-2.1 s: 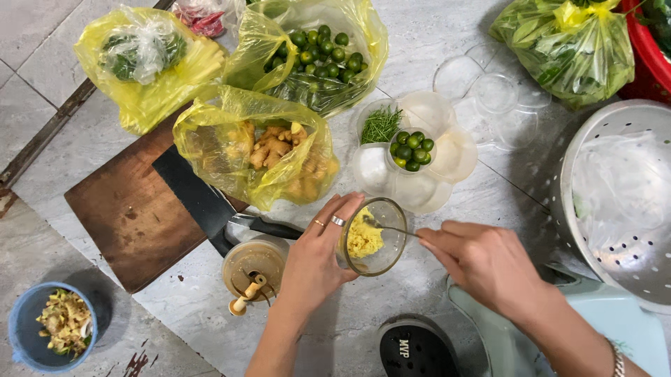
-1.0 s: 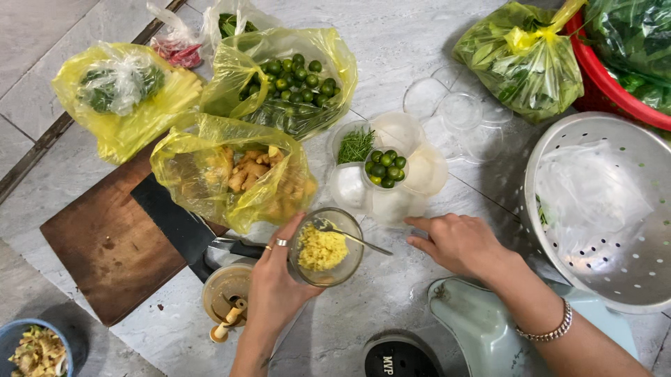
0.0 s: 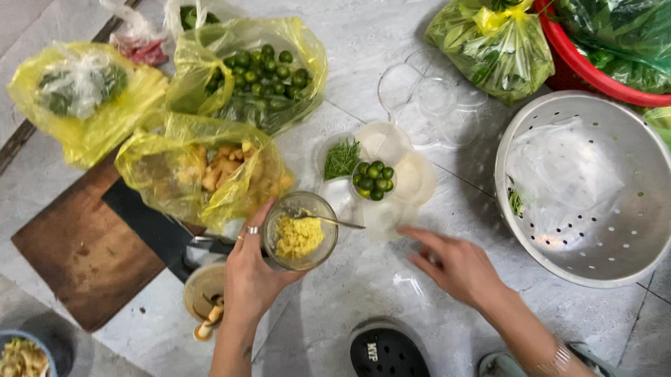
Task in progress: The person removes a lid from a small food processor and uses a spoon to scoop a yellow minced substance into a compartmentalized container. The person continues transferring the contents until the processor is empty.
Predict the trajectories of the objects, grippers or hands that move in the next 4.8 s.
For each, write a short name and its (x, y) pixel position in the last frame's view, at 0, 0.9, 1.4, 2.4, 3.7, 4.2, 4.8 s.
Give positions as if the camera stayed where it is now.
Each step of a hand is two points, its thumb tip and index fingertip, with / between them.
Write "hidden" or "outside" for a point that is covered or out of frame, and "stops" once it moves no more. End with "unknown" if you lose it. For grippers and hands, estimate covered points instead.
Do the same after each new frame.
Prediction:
clear glass cup: (300, 231) (318, 224) (320, 234) (316, 230) (326, 225) (328, 223) (311, 218)
small metal spoon: (333, 221) (350, 216) (343, 213) (329, 224) (365, 226) (373, 216) (394, 231)
flower-shaped compartment tray: (374, 180) (408, 210) stops
left hand: (311, 264)/(269, 201) (326, 267)/(298, 191) (324, 262)/(304, 200) (319, 262)/(298, 201) (336, 257)/(305, 195) (337, 261)/(305, 197) (327, 256)/(278, 194)
right hand: (410, 259)/(400, 229) (401, 286)/(402, 250) (366, 208)/(352, 203) (352, 231)/(336, 223) (389, 210)/(365, 219) (404, 202)/(380, 207) (412, 244)/(399, 234)

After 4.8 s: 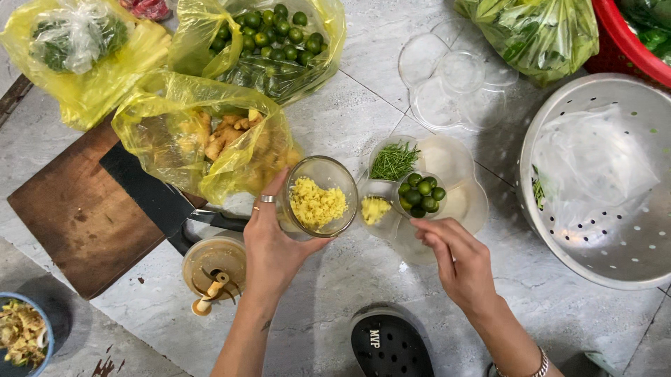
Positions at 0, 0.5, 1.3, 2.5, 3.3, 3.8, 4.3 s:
clear glass cup: (319, 197) (327, 205) (328, 212) (326, 205) (322, 202) (320, 201) (314, 194)
small metal spoon: (407, 216) (383, 207) (360, 215) (366, 208) (431, 208) (405, 217) (364, 195)
left hand: (333, 238)/(284, 168) (332, 244)/(312, 169) (324, 248)/(318, 173) (326, 241)/(309, 167) (327, 241)/(301, 165) (327, 243)/(291, 163) (329, 234)/(280, 167)
right hand: (426, 232)/(413, 219) (400, 224)/(384, 210) (371, 222)/(357, 211) (392, 196)/(366, 199) (467, 208)/(438, 203) (430, 243)/(414, 228) (412, 222)/(390, 203)

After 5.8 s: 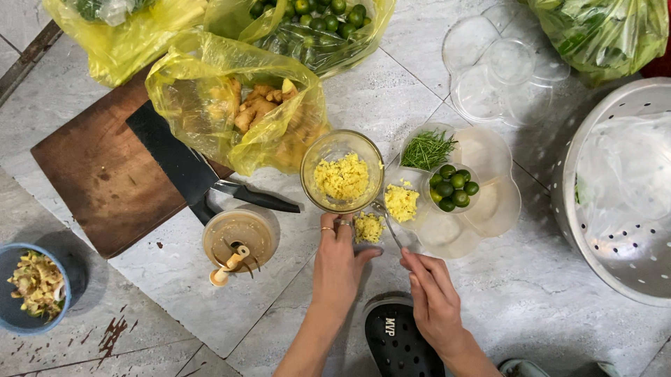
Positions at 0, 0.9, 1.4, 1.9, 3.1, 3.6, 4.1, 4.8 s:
small metal spoon: (392, 230) (414, 232) (406, 250) (446, 240) (394, 237) (416, 250) (400, 245) (403, 251)
left hand: (381, 250)/(351, 217) (377, 246)/(354, 215) (375, 240)/(364, 211) (408, 229)/(408, 202) (362, 243)/(355, 237) (364, 243)/(363, 224) (363, 250)/(355, 228) (361, 248)/(348, 235)
right hand: (414, 277)/(407, 252) (442, 272)/(430, 249) (435, 273)/(418, 254) (481, 266)/(461, 245) (427, 262)/(410, 244) (449, 286)/(436, 264) (431, 272)/(415, 253) (438, 281)/(422, 262)

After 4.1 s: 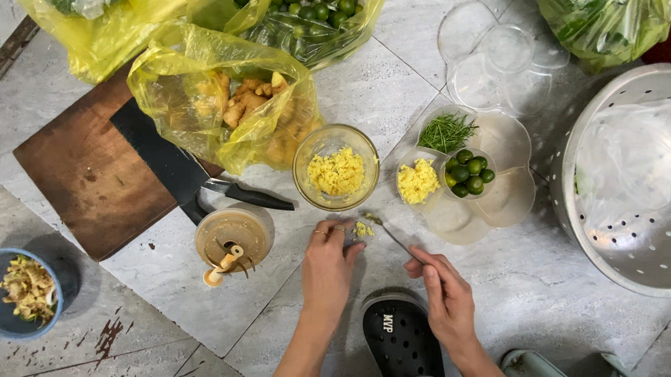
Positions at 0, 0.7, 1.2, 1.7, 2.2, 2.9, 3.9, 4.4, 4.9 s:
small metal spoon: (397, 241) (401, 247) (398, 246) (402, 247) (396, 257) (393, 257) (464, 209) (472, 207) (476, 203)
left hand: (359, 245)/(351, 223) (358, 244)/(344, 231) (363, 239)/(348, 241) (369, 247)/(348, 229) (365, 244)/(348, 234) (359, 238)/(351, 241) (365, 246)/(348, 226) (363, 236)/(358, 236) (335, 256)/(332, 253)
right hand: (428, 268)/(412, 249) (436, 277)/(420, 258) (434, 273)/(417, 255) (440, 276)/(423, 258) (429, 282)/(412, 264) (425, 281)/(410, 264) (500, 251)/(486, 229) (513, 251)/(497, 225) (523, 247)/(507, 219)

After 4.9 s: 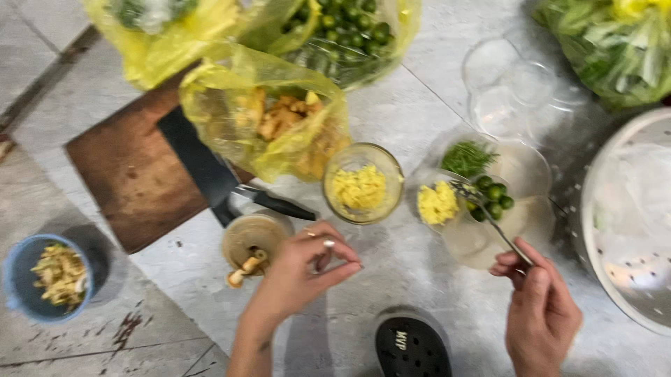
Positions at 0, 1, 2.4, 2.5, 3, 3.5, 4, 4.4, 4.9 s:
clear glass cup: (363, 184) (362, 181) (384, 206) (386, 206) (386, 206) (395, 208) (399, 209) (399, 204) (393, 193)
small metal spoon: (495, 226) (393, 195) (407, 216) (392, 225) (413, 246) (421, 236) (431, 217) (439, 211) (502, 212)
left hand: (359, 265)/(355, 262) (377, 237)/(313, 147) (389, 232)/(378, 169) (391, 236)/(379, 169) (401, 237)/(374, 172) (400, 232)/(391, 172) (405, 248)/(404, 171) (392, 238)/(409, 162) (383, 230)/(400, 152)
right hand: (541, 272)/(525, 244) (433, 223)/(416, 202) (438, 250)/(419, 231) (436, 257)/(412, 248) (449, 270)/(426, 256) (458, 256)/(439, 243) (463, 221)/(442, 215) (473, 209)/(456, 208) (563, 216)/(522, 211)

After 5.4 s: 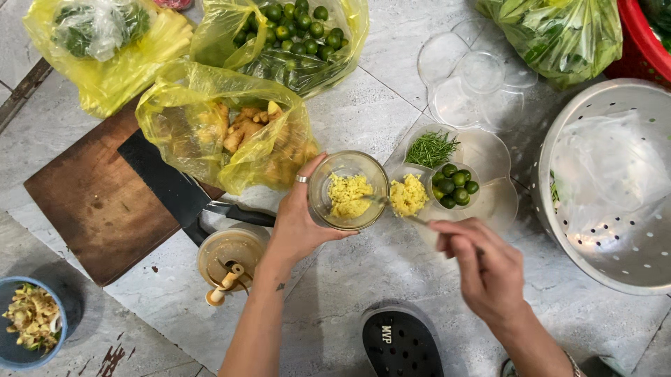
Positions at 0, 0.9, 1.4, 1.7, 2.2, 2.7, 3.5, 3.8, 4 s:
clear glass cup: (347, 192) (363, 200) (371, 204) (373, 208) (374, 211) (376, 212) (372, 218) (367, 220) (366, 214)
small metal spoon: (411, 218) (394, 202) (395, 205) (378, 194) (383, 204) (383, 204) (370, 228) (365, 224) (373, 219)
left hand: (358, 233)/(325, 154) (373, 237)/(343, 161) (375, 238)/(357, 163) (374, 241)/(362, 167) (376, 240)/(366, 171) (374, 240)/(367, 171) (365, 250)/(369, 176) (363, 247)/(368, 175) (366, 247)/(364, 171)
right hand: (453, 241)/(434, 228) (425, 226)/(410, 210) (420, 234)/(407, 225) (394, 223)/(381, 209) (405, 230)/(390, 216) (400, 228)/(386, 218) (393, 251)/(378, 244) (388, 249)/(368, 241) (402, 239)/(377, 237)

